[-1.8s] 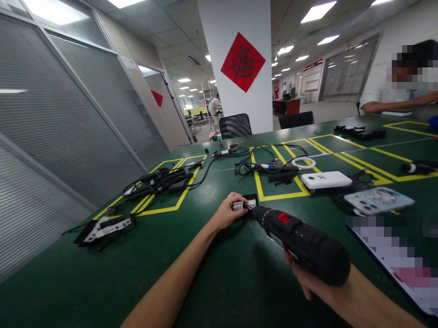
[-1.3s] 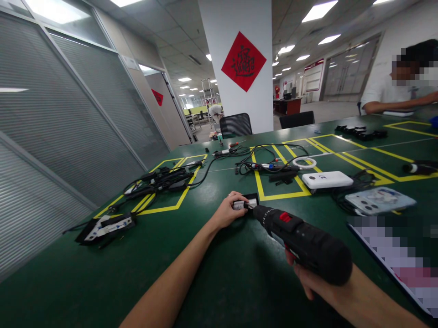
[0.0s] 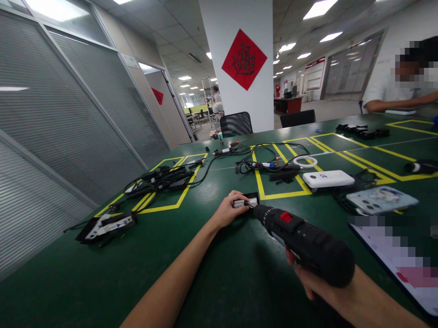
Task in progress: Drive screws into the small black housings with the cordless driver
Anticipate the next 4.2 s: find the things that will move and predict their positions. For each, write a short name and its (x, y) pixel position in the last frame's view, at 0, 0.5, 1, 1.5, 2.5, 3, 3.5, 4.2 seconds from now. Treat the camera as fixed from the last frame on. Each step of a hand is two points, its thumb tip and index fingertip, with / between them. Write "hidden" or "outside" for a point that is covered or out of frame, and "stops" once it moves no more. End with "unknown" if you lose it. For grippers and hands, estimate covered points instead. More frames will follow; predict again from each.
right hand: (295, 261)/(287, 249) (296, 268)/(289, 261) (299, 267)/(287, 233) (297, 269)/(284, 234) (297, 268)/(284, 229) unknown

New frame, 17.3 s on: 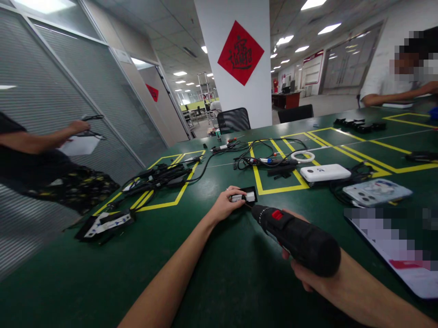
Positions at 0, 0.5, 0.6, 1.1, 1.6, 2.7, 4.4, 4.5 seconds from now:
black cordless driver: hidden (295, 237) (296, 238) (286, 255) (259, 252) (263, 259) stops
small black housing: (246, 194) (245, 194) (245, 194) (243, 195) (245, 196) (245, 195) (91, 296) (91, 296)
flat silver-white insert: (244, 197) (244, 197) (244, 197) (243, 197) (247, 197) (245, 197) (233, 192) (225, 201)
left hand: (245, 202)/(247, 195) (245, 202)/(247, 195) (245, 202)/(248, 195) (245, 203)/(247, 193) (246, 206)/(249, 194) (248, 207)/(248, 188) (184, 240)/(167, 210) (205, 231)/(194, 201)

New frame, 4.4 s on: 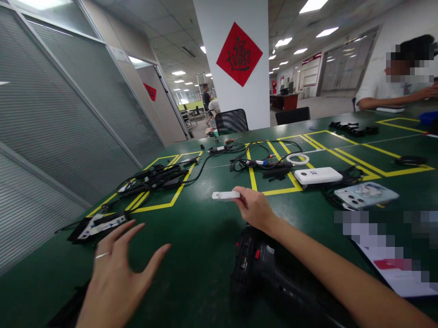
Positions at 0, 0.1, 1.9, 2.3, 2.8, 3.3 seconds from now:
flat silver-white insert: (227, 195) (218, 205) hidden hidden hidden (70, 299)
left hand: (177, 242)/(160, 213) (198, 234)/(188, 204) unknown
right hand: (235, 199)/(234, 192) (229, 206)/(226, 200) (247, 194)/(248, 188) (247, 194)/(248, 188) (244, 191)/(245, 184) (220, 207)/(214, 204)

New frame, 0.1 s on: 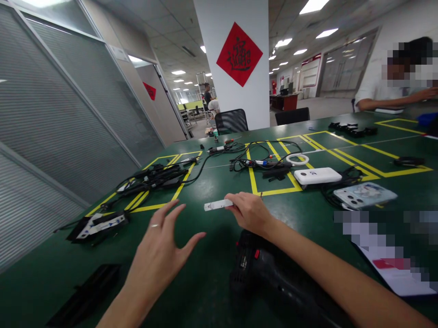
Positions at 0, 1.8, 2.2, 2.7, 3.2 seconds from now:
flat silver-white insert: (219, 205) hidden hidden hidden (71, 299)
right hand: (230, 207)/(226, 201) (247, 194)/(248, 188) (247, 194)/(248, 189) (245, 192)/(245, 185) (220, 207)/(214, 204)

